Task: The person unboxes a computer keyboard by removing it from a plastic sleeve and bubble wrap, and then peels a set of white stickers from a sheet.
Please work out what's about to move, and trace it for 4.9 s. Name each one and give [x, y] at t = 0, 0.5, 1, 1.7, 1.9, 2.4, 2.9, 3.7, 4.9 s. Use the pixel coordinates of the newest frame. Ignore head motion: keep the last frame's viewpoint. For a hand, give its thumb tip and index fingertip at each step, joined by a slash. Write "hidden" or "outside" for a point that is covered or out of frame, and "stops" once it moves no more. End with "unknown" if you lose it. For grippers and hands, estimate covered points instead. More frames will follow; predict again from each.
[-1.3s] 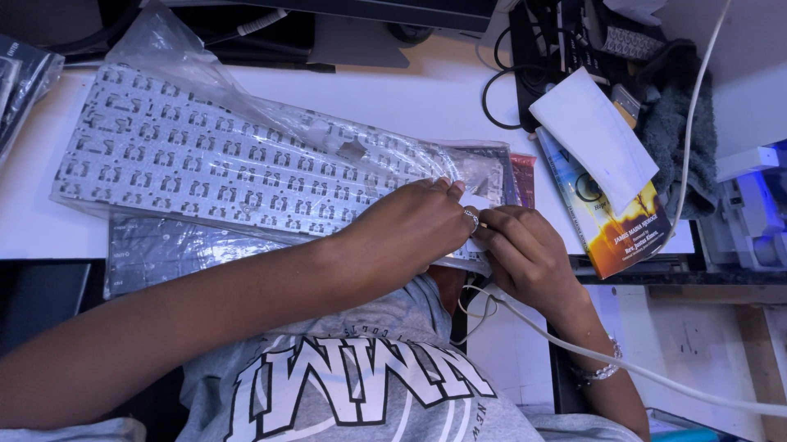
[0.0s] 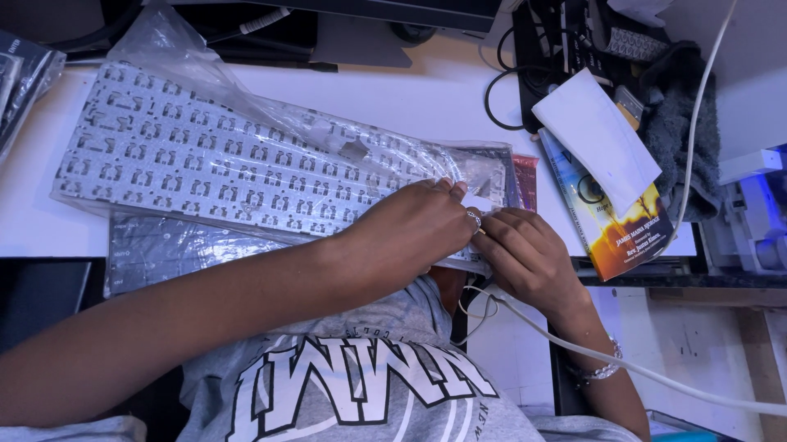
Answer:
left hand: [432, 242]/[449, 216] [430, 243]/[447, 217] [430, 255]/[448, 220] [421, 256]/[449, 218] [420, 256]/[449, 219] [420, 255]/[450, 218] [420, 256]/[447, 218] stops

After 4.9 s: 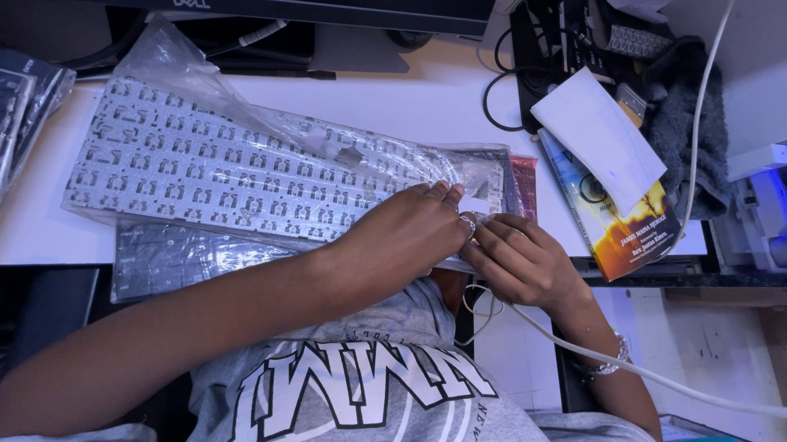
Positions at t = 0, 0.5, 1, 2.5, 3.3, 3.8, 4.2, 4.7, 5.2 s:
silver keyboard in clear plastic sleeve: [287, 178] [287, 178] [288, 179] [293, 180] [308, 195] [308, 192] [311, 194] [314, 202] [337, 218]
left hand: [426, 260]/[448, 222] [423, 260]/[449, 223] [422, 262]/[448, 224] [425, 270]/[452, 225] [369, 177]/[394, 126] [338, 164]/[362, 159] [330, 146]/[348, 170] [332, 208]/[332, 217] [350, 282]/[361, 229]
right hand: [476, 253]/[467, 249] [473, 253]/[466, 251] [454, 274]/[462, 255] [474, 264]/[463, 254] [469, 278]/[481, 256] [437, 280]/[443, 241] [424, 280]/[410, 256] [419, 275]/[411, 254] [440, 263]/[438, 251]

